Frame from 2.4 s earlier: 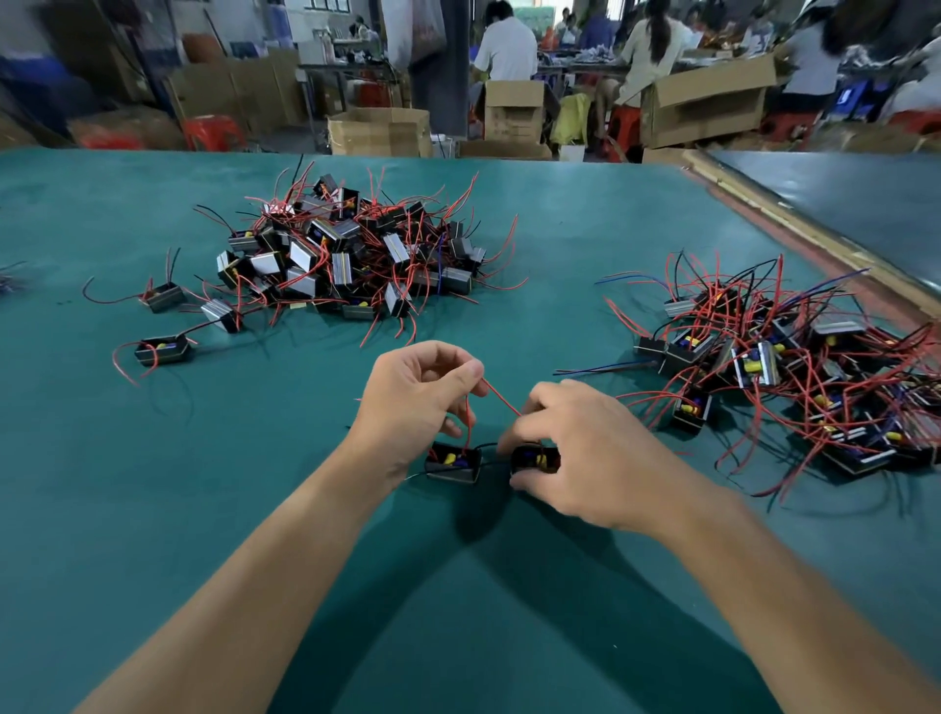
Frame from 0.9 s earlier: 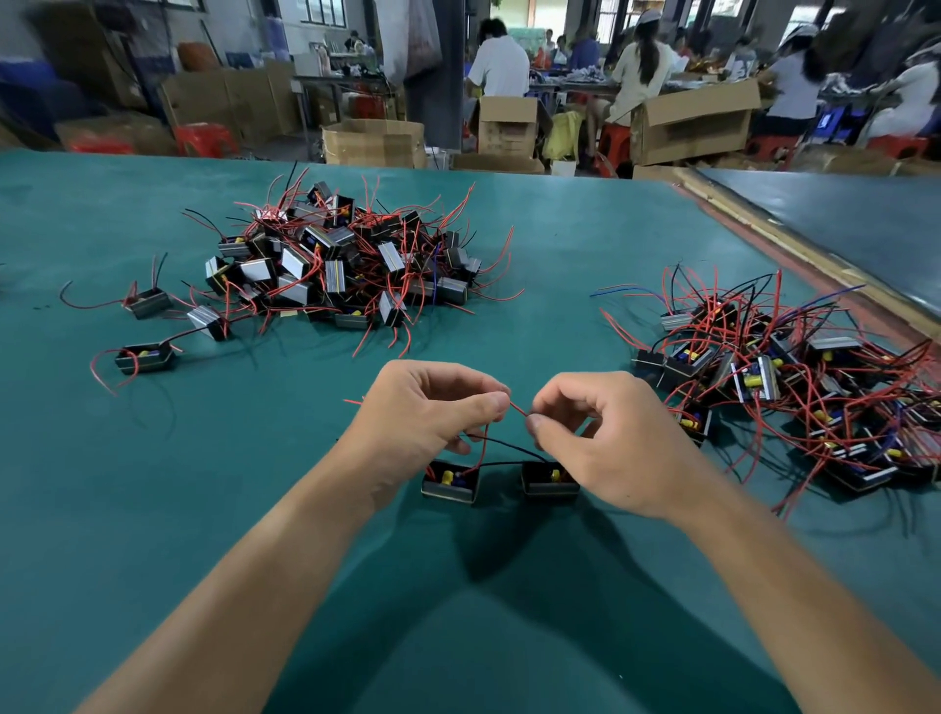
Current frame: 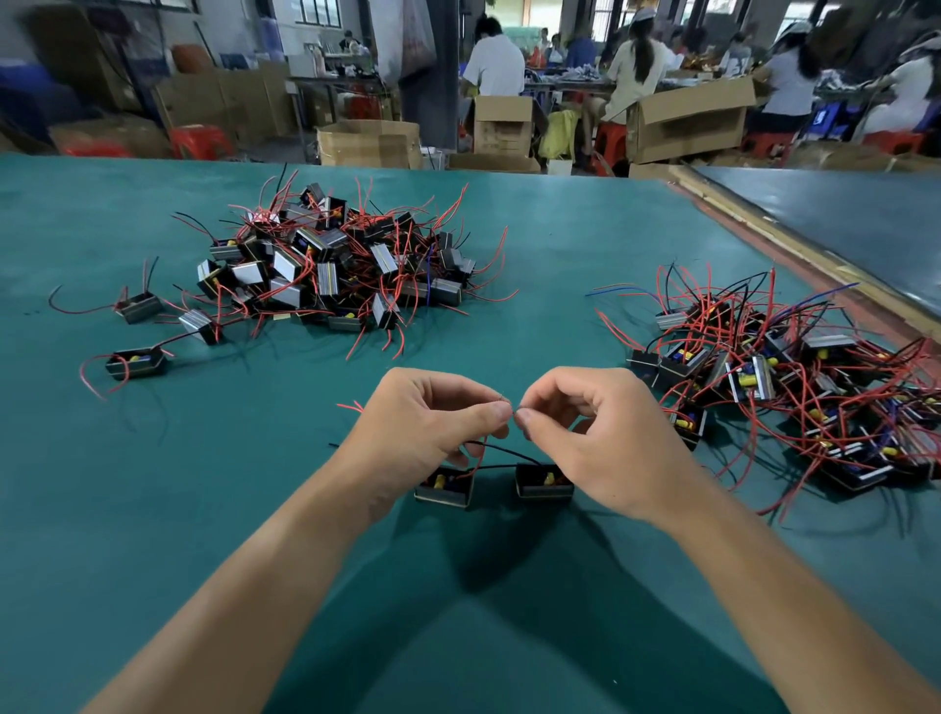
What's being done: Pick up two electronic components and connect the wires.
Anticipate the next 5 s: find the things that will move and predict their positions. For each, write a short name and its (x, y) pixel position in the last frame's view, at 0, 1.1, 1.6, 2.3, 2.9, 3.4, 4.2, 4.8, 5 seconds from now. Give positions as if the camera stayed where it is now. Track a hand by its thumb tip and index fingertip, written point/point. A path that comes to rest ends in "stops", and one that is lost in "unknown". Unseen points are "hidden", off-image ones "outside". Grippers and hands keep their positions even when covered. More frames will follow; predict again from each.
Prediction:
small black wired electronic module: (445, 486) (446, 493) (446, 488) (447, 491) (456, 498) (458, 504) (437, 509) hidden hidden
small black wired electronic module: (544, 481) (545, 486) (546, 482) (547, 484) (548, 492) (548, 496) (540, 511) (545, 501) (544, 504)
left hand: (507, 409)/(513, 417) (499, 406)/(502, 413) (495, 396)/(499, 404) (513, 418)/(512, 418) (521, 437)/(480, 395) (515, 442)/(521, 456) (511, 446)/(514, 460) (517, 440)/(525, 452) (519, 446)/(524, 451)
right hand: (519, 413)/(524, 428) (510, 422)/(517, 393) (503, 435)/(511, 399) (500, 439)/(514, 410) (525, 425)/(524, 437) (526, 428)/(530, 444) (522, 432)/(522, 438) (524, 429)/(532, 452) (523, 437)/(532, 450)

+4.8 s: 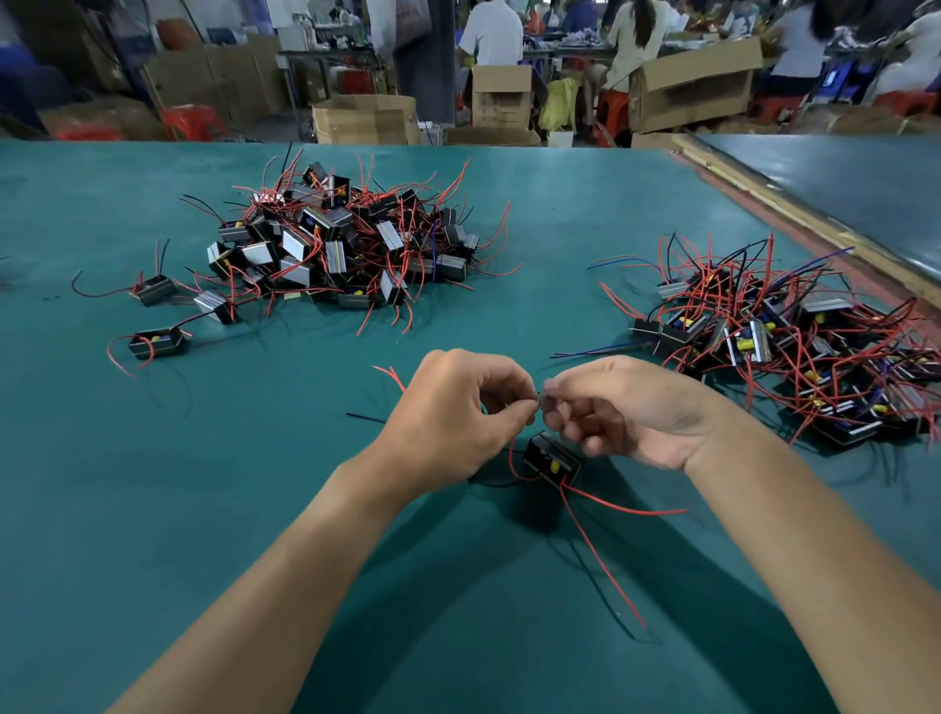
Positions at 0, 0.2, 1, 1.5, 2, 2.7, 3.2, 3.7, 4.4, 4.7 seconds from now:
small black wired electronic module: (553, 458) (552, 461) (550, 464) (556, 458) (534, 485) (525, 490) (523, 487) (520, 485) (518, 508) (511, 520)
left hand: (526, 404)/(533, 414) (528, 409)/(532, 413) (520, 398)/(527, 419) (530, 403)/(536, 425) (513, 406)/(513, 427) (525, 409)/(527, 426) (512, 387)/(512, 405) (496, 367)/(495, 383) (501, 392)/(502, 414) (504, 446)/(509, 428)
right hand: (532, 393)/(540, 413) (531, 401)/(540, 412) (529, 395)/(525, 407) (545, 414)/(549, 420) (524, 401)/(528, 405) (529, 412)/(541, 416) (518, 385)/(524, 386) (496, 448)/(514, 460) (500, 483)/(486, 493) (490, 519)/(490, 516)

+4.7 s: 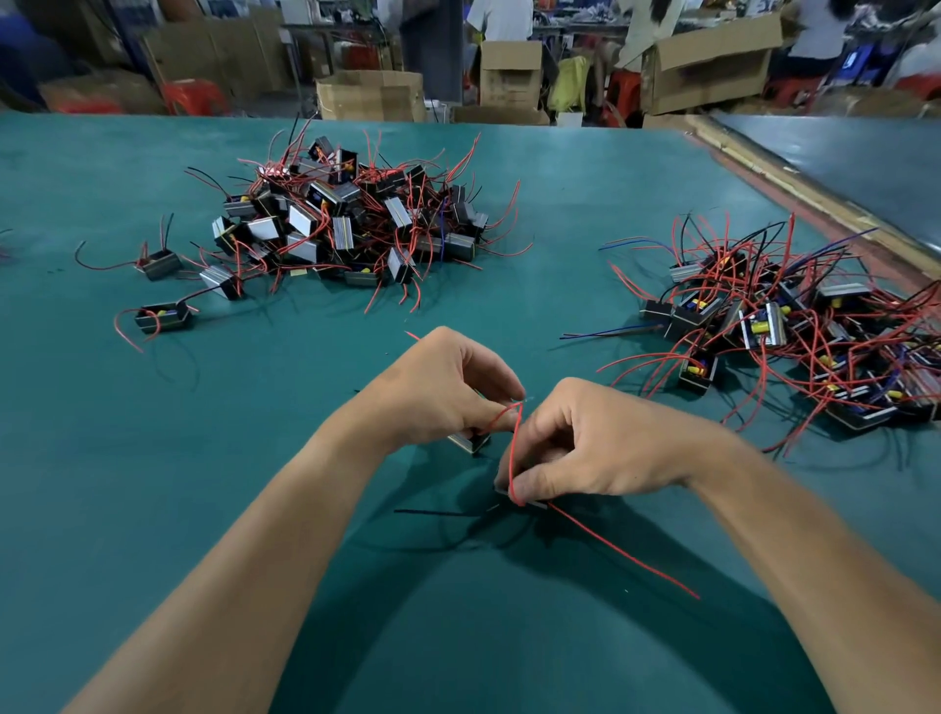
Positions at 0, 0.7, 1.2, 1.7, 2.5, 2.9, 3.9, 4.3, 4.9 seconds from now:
small black wired electronic module: (523, 493) (530, 483) (548, 483) (546, 479) (548, 475) (556, 477) (589, 494) stops
left hand: (516, 422)/(521, 404) (490, 394)/(521, 394) (463, 381)/(475, 379) (494, 370)/(494, 375) (517, 389)/(509, 383) (523, 392)/(505, 384) (524, 395)/(500, 383) (536, 390)/(502, 364) (556, 408)/(529, 398)
right hand: (503, 492)/(503, 489) (526, 452)/(536, 464) (534, 419)/(521, 432) (516, 391)/(554, 410) (515, 396)/(519, 390) (545, 390)/(503, 399) (553, 387)/(551, 418) (539, 367)/(542, 392) (532, 363)/(525, 374)

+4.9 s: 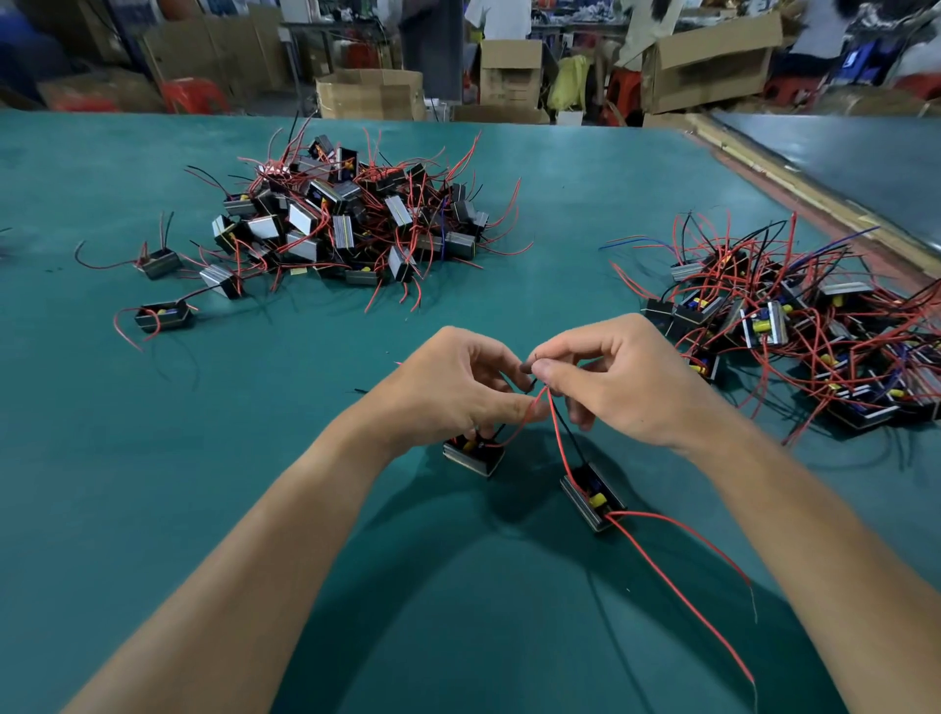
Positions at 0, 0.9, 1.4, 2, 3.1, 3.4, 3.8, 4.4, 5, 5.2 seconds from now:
left hand: (557, 409)/(530, 399) (565, 386)/(554, 394) (560, 384)/(554, 376) (532, 348)/(540, 380) (559, 383)/(555, 373) (553, 373)/(552, 371) (541, 367)/(554, 371) (532, 364)/(540, 372) (530, 371)/(538, 379) (535, 370)/(540, 383)
right hand: (533, 364)/(525, 375) (535, 363)/(519, 346) (531, 362)/(525, 348) (524, 368)/(544, 376) (534, 365)/(544, 375) (540, 368)/(534, 374) (540, 355)/(538, 358) (540, 352)/(531, 352) (539, 353)/(539, 364) (539, 356)/(547, 378)

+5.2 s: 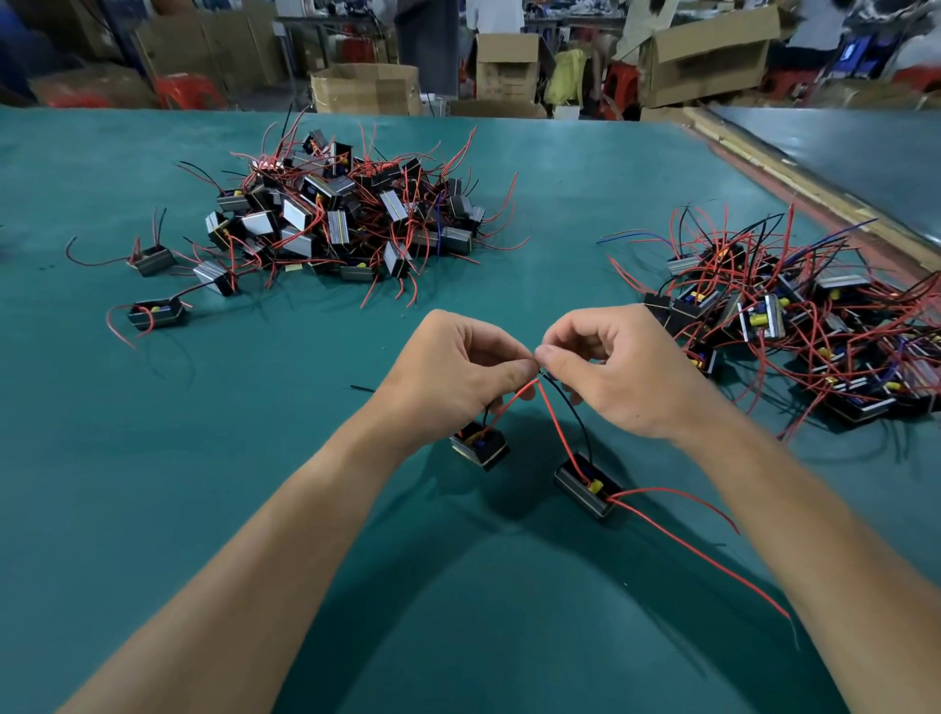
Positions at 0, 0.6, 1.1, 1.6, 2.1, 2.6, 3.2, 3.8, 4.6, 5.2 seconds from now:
small black wired electronic module: (588, 486) (593, 493) (595, 493) (596, 490) (594, 493) (594, 491) (600, 497) (589, 487) (607, 499) (609, 502)
left hand: (532, 364)/(537, 378) (528, 369)/(532, 382) (534, 373)/(535, 388) (526, 369)/(532, 383) (529, 375)/(531, 388) (528, 373)/(531, 387) (534, 371)/(540, 389) (524, 372)/(528, 384) (542, 375)/(543, 391) (552, 382)/(556, 390)
right hand: (536, 351)/(544, 373) (535, 359)/(534, 366) (536, 369)/(545, 386) (540, 375)/(541, 380) (538, 373)/(540, 373) (534, 366)/(546, 382) (549, 362)/(554, 375) (538, 373)/(536, 370) (541, 357)/(553, 381) (548, 367)/(571, 391)

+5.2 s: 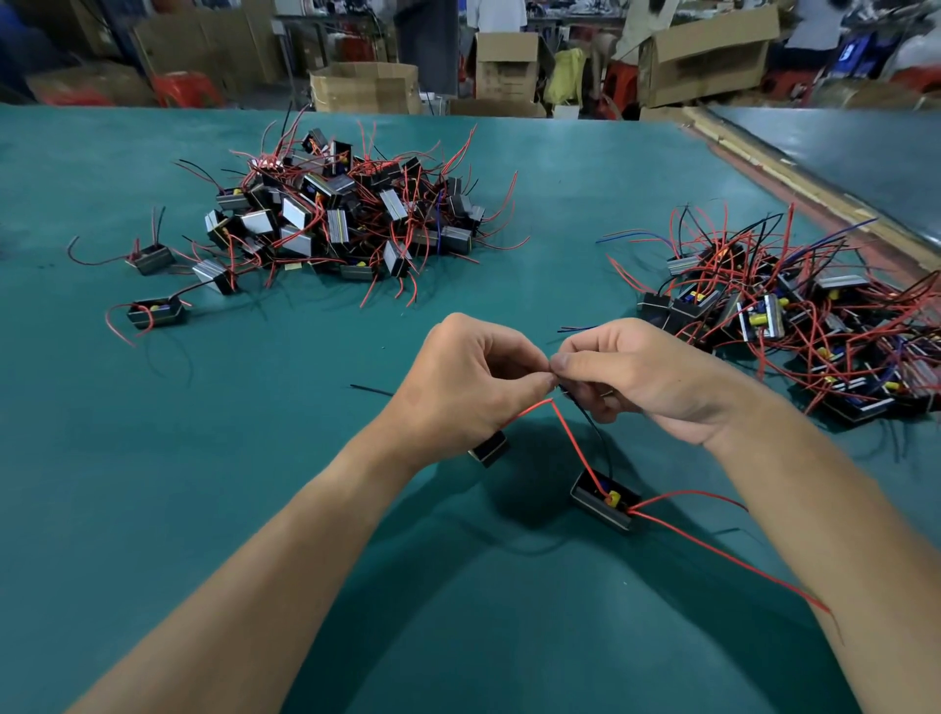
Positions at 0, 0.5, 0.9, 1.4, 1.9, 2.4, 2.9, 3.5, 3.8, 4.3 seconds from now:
small black wired electronic module: (488, 446) (488, 443) (485, 437) (485, 435) (517, 381) (518, 385) (730, 253) (711, 273) stops
small black wired electronic module: (606, 499) (603, 497) (601, 497) (600, 493) (577, 437) (576, 437) hidden hidden hidden hidden
black and silver wired electronic module: (394, 258) (394, 258) (394, 258) (394, 258) (394, 258) (394, 258) (394, 258) (394, 258) (424, 273) (469, 295)
left hand: (550, 379)/(553, 388) (543, 372)/(541, 388) (543, 368)/(530, 383) (542, 363)/(532, 378) (502, 337)/(508, 334) (474, 335)/(480, 353) (500, 316)/(439, 352) (469, 316)/(448, 301) (446, 271)/(407, 235) (428, 269)/(435, 256)
right hand: (545, 365)/(568, 389) (544, 357)/(554, 381) (551, 368)/(542, 368) (548, 361)/(555, 371) (586, 305)/(581, 311) (567, 335)/(571, 351) (802, 223)/(782, 222) (560, 368)/(552, 373) stops

